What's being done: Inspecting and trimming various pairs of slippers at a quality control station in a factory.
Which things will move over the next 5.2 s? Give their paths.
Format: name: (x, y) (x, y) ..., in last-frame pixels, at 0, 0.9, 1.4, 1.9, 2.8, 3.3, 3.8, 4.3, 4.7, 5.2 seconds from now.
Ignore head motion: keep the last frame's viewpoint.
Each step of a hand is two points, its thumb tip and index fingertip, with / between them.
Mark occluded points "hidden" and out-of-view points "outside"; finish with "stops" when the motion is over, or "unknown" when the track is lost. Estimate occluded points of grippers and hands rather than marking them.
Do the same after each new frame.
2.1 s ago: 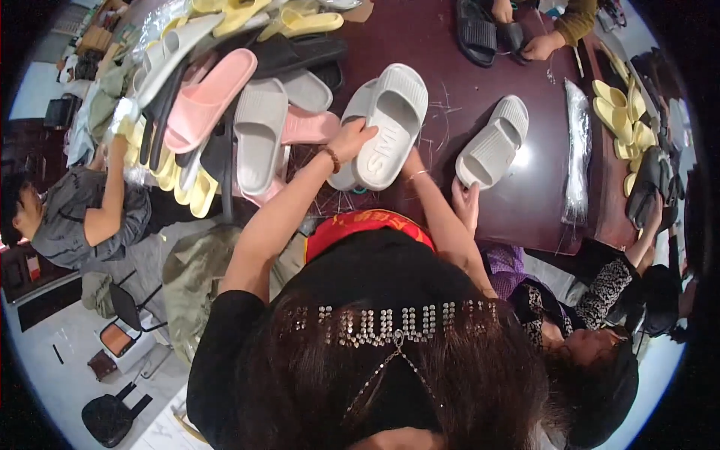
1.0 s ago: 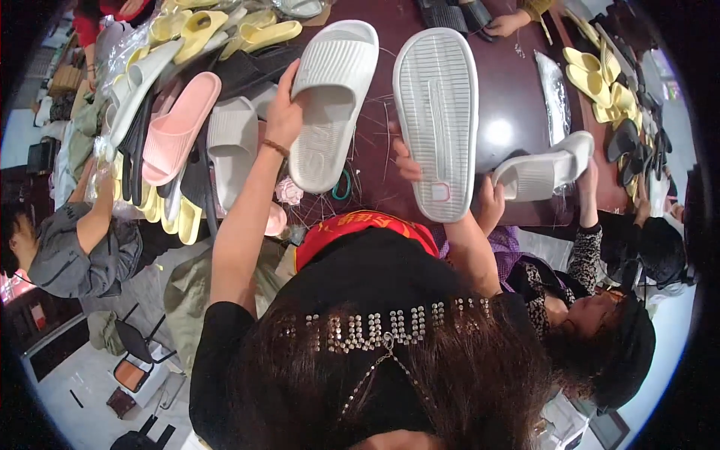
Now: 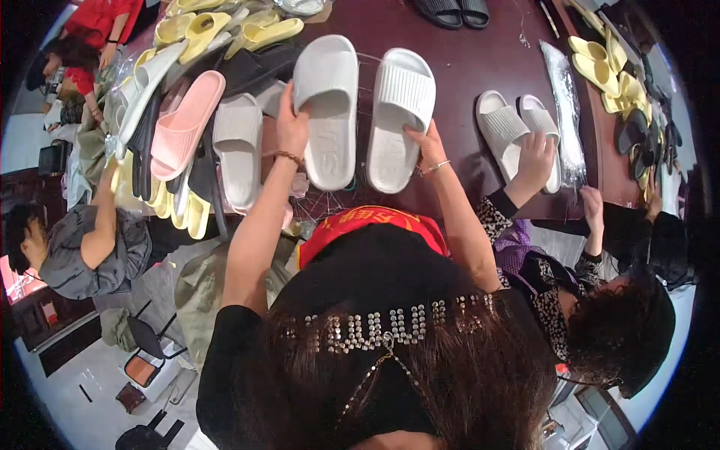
light grey slipper: (327, 110) (380, 131) (473, 111) (467, 114) (456, 113) (432, 117) (429, 121) (433, 124) (429, 127) (450, 130)
light grey slipper: (399, 118) (427, 131) (406, 91) (402, 92) (392, 100) (371, 116) (365, 121) (367, 124) (360, 131) (387, 120)
red-bordered white sticker: hidden hidden (447, 160) (435, 162) (438, 160) (438, 163) (439, 171) (439, 176) (438, 169) (424, 159)
left hand: (311, 105)/(296, 82) (367, 137)/(357, 107) (336, 146)/(337, 133) (403, 169)/(404, 155) (434, 169)/(432, 158) (428, 174)/(428, 161) (428, 180)/(434, 168) (418, 189)/(428, 184) (428, 168)/(429, 164) (418, 153)/(420, 149)
right hand: (407, 130)/(414, 113) (405, 121)/(416, 118) (462, 105)/(442, 89) (457, 108)/(434, 91) (447, 102)/(423, 88) (442, 113)/(419, 98) (441, 125)/(422, 109) (441, 133)/(424, 115) (434, 138)/(421, 121) (455, 141)/(440, 123)

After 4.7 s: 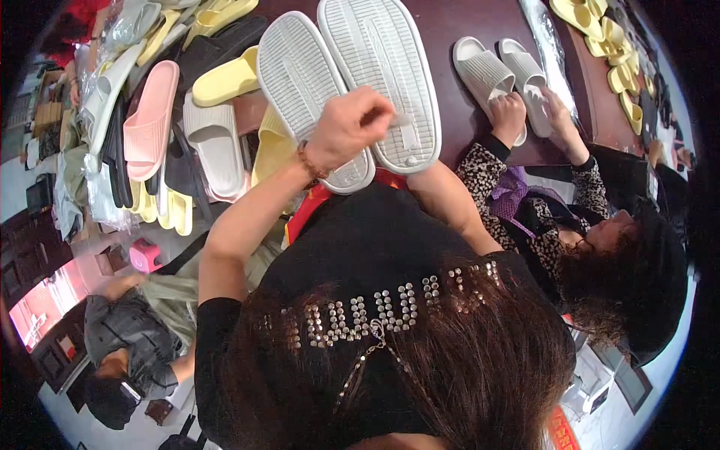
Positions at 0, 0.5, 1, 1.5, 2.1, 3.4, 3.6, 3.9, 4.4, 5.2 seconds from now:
light grey slipper: (382, 77) (406, 76) (421, 78) (425, 88) (437, 75) (459, 64) (454, 63) (460, 65) hidden hidden
light grey slipper: (309, 94) (336, 78) (360, 78) (350, 76) (365, 69) (379, 50) (374, 51) (380, 35) hidden hidden
red-bordered white sticker: (396, 117) (378, 109) (396, 121) (414, 133) (289, 97) hidden hidden hidden hidden hidden
red-bordered white sticker: hidden hidden hidden hidden (357, 115) (364, 99) (354, 100) (341, 90) (339, 88) (337, 85)
left hand: (385, 118)/(385, 113) (370, 104)/(371, 100) (411, 146)/(409, 141) (409, 137)/(406, 133) (277, 100)/(284, 90) (270, 102)/(282, 93) (316, 104)/(328, 101) (343, 93)/(339, 91) (338, 85)/(332, 88) (338, 78)/(330, 76)
right hand: (389, 87)/(373, 72) (413, 87)/(394, 70) (416, 74)/(393, 57) (422, 72)/(397, 54) (434, 60)/(407, 43) (455, 57)/(423, 50) (451, 63)/(418, 58) (445, 67)/(412, 64) unknown

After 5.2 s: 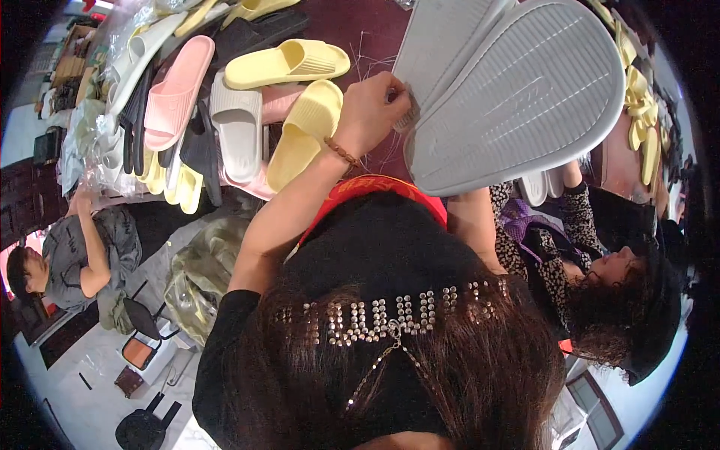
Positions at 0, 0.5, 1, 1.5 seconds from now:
red-bordered white sticker: (406, 101) (405, 89) stops
left hand: (410, 96)/(399, 90) (401, 88)/(401, 90) stops

